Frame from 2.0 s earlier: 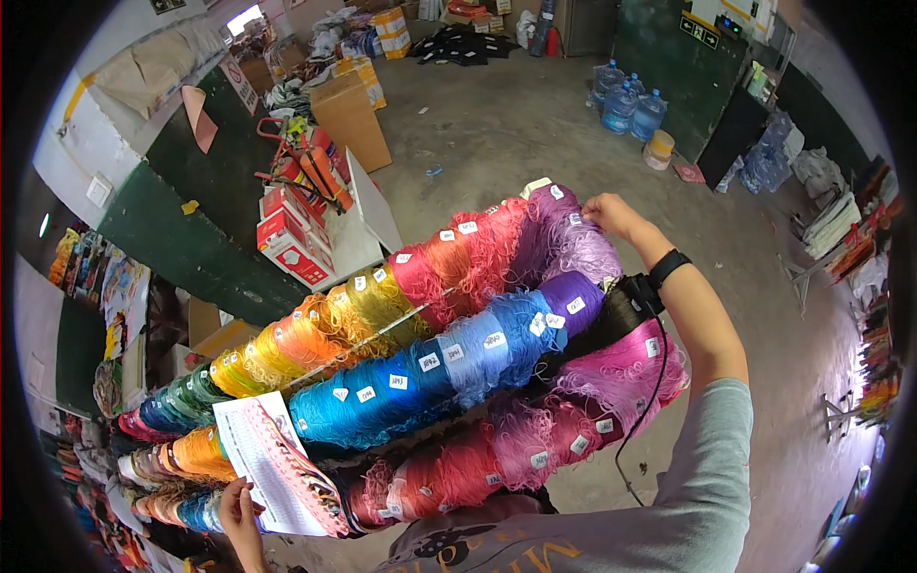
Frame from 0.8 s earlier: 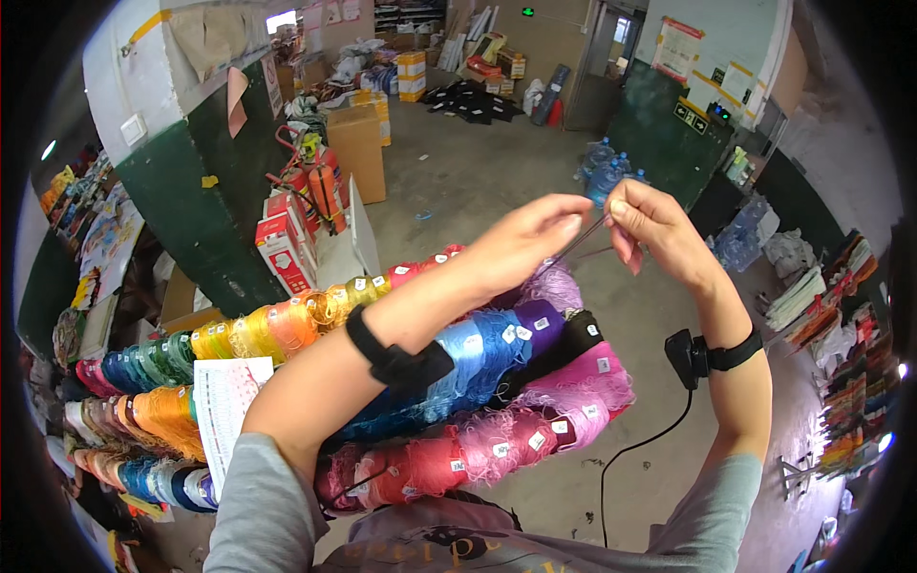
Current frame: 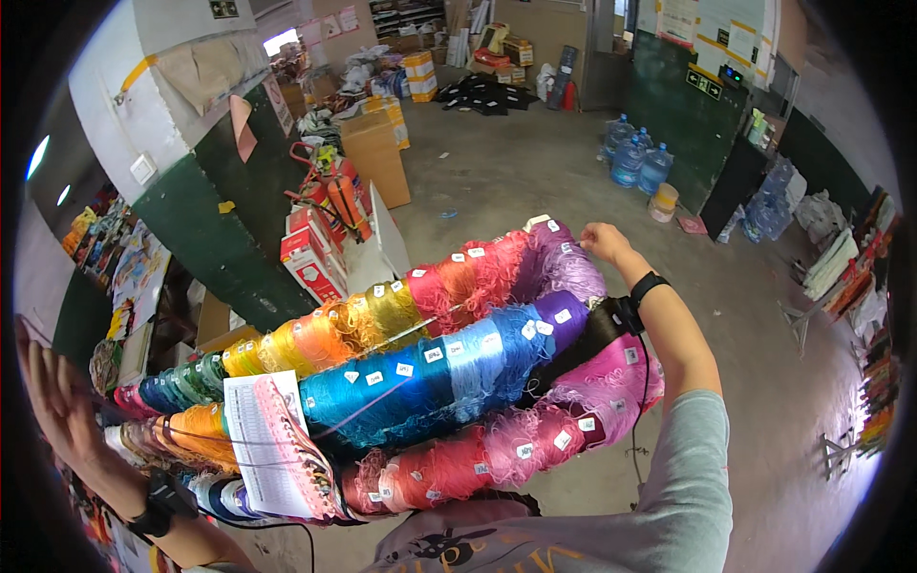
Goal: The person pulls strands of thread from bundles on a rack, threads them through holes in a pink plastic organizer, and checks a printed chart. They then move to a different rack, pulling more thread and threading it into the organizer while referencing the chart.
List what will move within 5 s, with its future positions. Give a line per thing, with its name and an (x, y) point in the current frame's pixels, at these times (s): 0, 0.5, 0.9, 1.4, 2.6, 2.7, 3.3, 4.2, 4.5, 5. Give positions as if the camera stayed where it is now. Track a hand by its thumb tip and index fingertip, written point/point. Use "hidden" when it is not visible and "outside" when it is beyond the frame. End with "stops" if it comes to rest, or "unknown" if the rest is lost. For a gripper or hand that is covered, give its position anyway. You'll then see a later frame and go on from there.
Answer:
purple thread strands: (337, 423) (231, 414) (233, 417) (226, 431) hidden hidden (84, 366) (110, 373) (96, 397) (99, 388)
right hand: (583, 243)/(584, 238) (598, 222)/(598, 225) (602, 231)/(604, 232) (583, 240)/(582, 237) (523, 121)/(526, 139) (480, 99)/(487, 119) (78, 376)/(96, 372) (67, 376)/(82, 374) (113, 427)/(127, 409) (82, 396)/(101, 403)

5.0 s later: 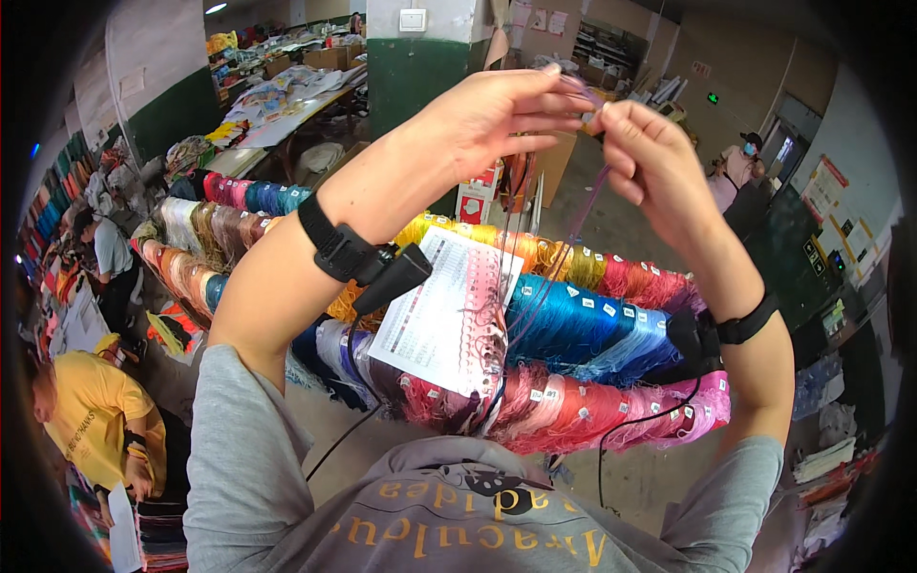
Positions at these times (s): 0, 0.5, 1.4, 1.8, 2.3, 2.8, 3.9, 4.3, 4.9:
purple thread strands: (593, 122) (607, 114) (456, 258) (479, 262) (483, 255) (483, 255) (475, 255) (457, 240) (396, 224)
left hand: (560, 71)/(579, 90) (539, 158)/(563, 194) (450, 248)/(458, 250) (456, 255)/(461, 255) (473, 259)/(478, 258) (480, 259)/(485, 260) (466, 247)/(477, 249) (433, 213)/(442, 218) (312, 179)/(320, 184)
right hand: (612, 111)/(594, 131) (698, 43)/(663, 40) (550, 237)/(552, 230) (491, 251)/(488, 255) (490, 252)/(493, 255) (485, 253)/(487, 258) (482, 267)/(484, 256) (468, 273)/(483, 251) (474, 272)/(488, 252)

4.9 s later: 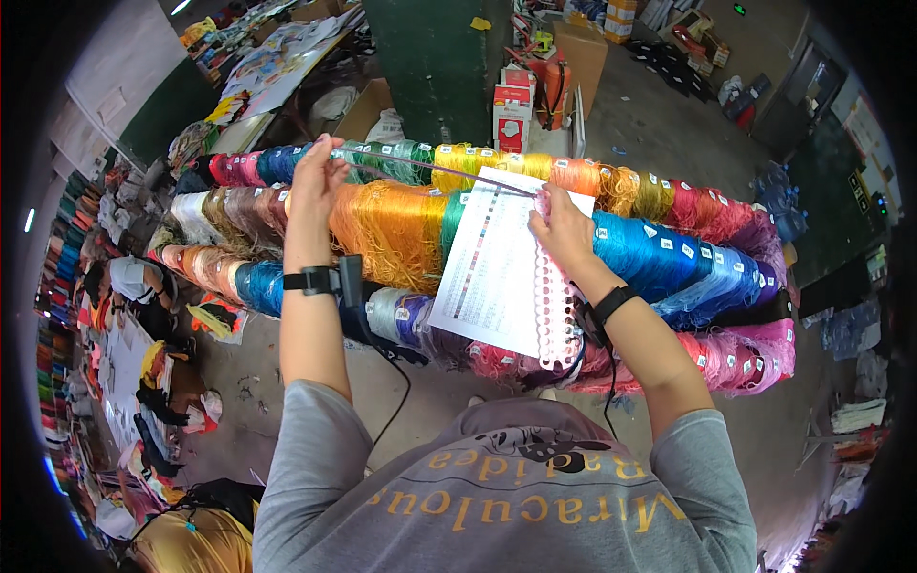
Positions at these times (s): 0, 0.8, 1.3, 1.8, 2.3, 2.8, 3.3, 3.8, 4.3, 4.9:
printed white color chart: (509, 269) (508, 264) (477, 250) (363, 234) (306, 231) stops
pink plastic thread organizer: (556, 286) (549, 273) (668, 264) (751, 301) (379, 232) (374, 234) (365, 236) (297, 230) stops
purple thread strands: (437, 168) (429, 196) (548, 164) (434, 175) (309, 202) stops
light brown thread strands: hidden hidden hidden hidden hidden (282, 222) (271, 221) (262, 270) (268, 281) (273, 269)
left hand: (324, 136)/(335, 140) (442, 271)/(445, 272) (418, 270)/(421, 273) (323, 267)/(329, 269) (309, 264)/(315, 262) (279, 223)/(279, 221) (266, 228)/(268, 230) (260, 296)/(265, 293) (263, 313)/(269, 310) (275, 296)/(292, 280)
right hand: (537, 213)/(549, 188) (547, 307)/(560, 265) (668, 297)/(675, 264) (720, 346)/(749, 307) (395, 258)/(404, 240) (390, 265)/(398, 245) (391, 263)/(399, 244) (272, 267)/(273, 273) (271, 271)/(269, 286) (259, 290)/(258, 300)

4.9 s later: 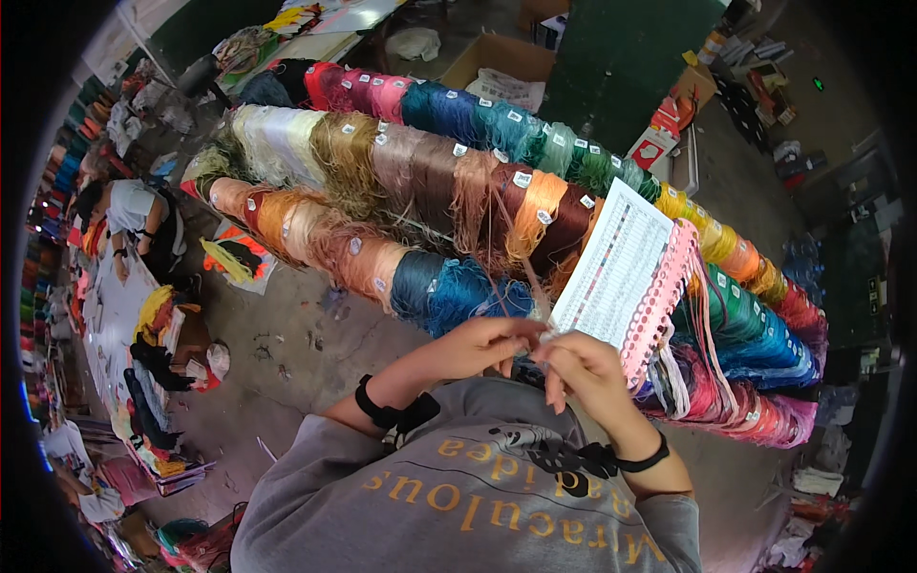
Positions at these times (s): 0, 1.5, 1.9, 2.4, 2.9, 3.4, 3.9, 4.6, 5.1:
light brown thread strands: (542, 308) (578, 326) (501, 265) (529, 270) (554, 258) (552, 256) (544, 275) (658, 323) (665, 414)
left hand: (523, 340)/(544, 318) (452, 180)/(459, 187) (501, 279)/(511, 231) (510, 304)/(528, 260) (537, 313)/(555, 293) (507, 218)/(508, 197) (522, 268)/(552, 257) (468, 214)/(471, 205) (466, 198)/(460, 199)
right hand: (553, 352)/(537, 363) (808, 424)/(792, 433) (613, 298)/(593, 305) (539, 284)/(527, 295) (575, 275)/(563, 281) (573, 286)/(564, 294) (562, 301)/(550, 314) (717, 462)/(702, 468) (834, 467)/(837, 470)

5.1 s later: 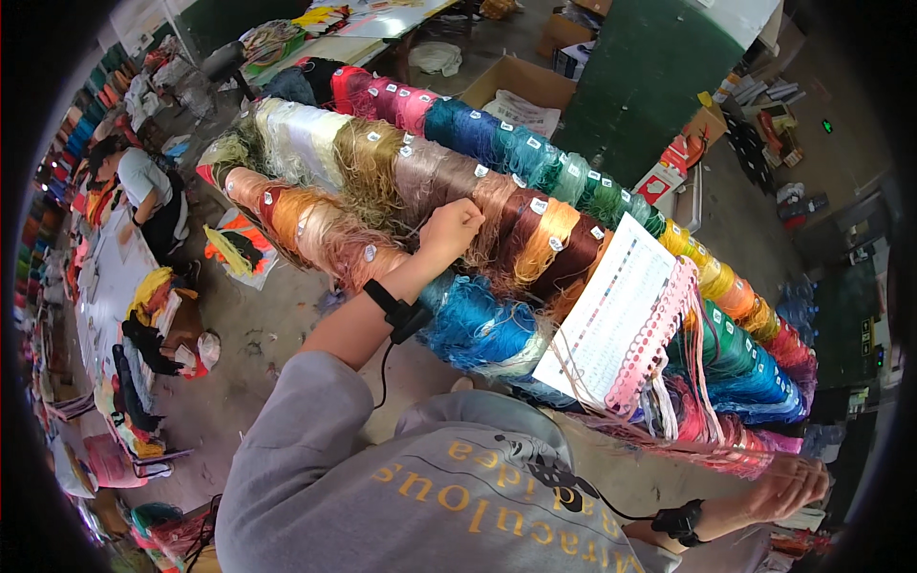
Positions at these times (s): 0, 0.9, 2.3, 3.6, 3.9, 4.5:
light brown thread strands: (659, 437) (668, 377) (512, 265) (590, 279) (647, 295) (764, 330)
left hand: (479, 219)/(473, 219) (469, 225)/(464, 225) (502, 305)/(512, 300) (502, 202)/(507, 191) (490, 191)/(494, 179) (678, 344)/(672, 362)
right hand: (817, 490)/(820, 492) (785, 339)/(776, 341) (532, 258)/(515, 260) (660, 359)/(647, 374) unknown

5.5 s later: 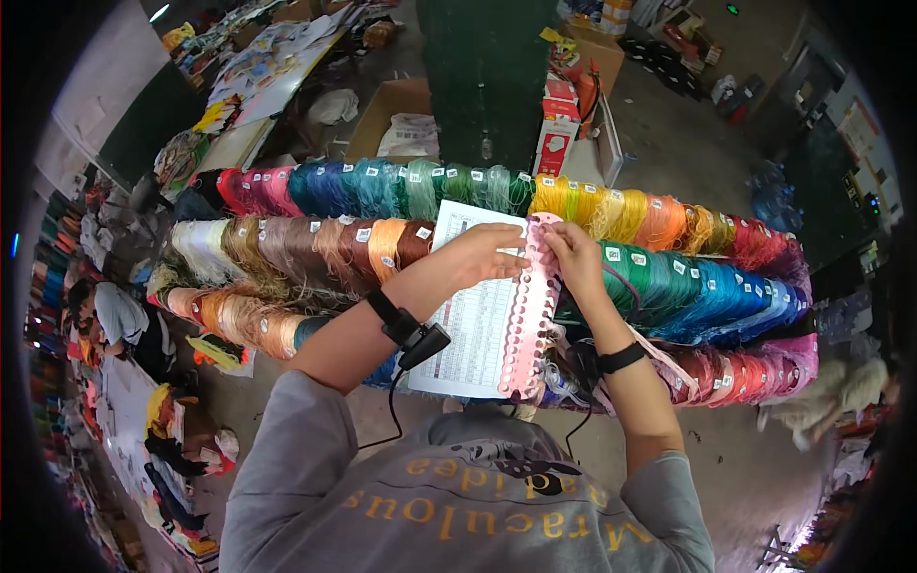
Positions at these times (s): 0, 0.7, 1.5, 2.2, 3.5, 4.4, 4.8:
pink plastic thread organizer: (530, 307) (534, 312) (527, 316) (530, 320) (530, 322) (534, 306) (610, 302)
light brown thread strands: (527, 244) (535, 237) (516, 235) (508, 233) (395, 198) (398, 226) (452, 219)
left hand: (520, 229)/(524, 232) (534, 237)/(538, 233) (506, 222)/(505, 234) (482, 221)/(491, 230) (269, 167)/(282, 166) (419, 326)/(418, 324) (416, 325)/(415, 328)
right hand: (546, 236)/(546, 233) (545, 237)/(547, 239) (533, 240)/(540, 234) (526, 252)/(535, 231) (519, 255)/(528, 231) (517, 353)/(532, 309) (606, 342)/(627, 305)

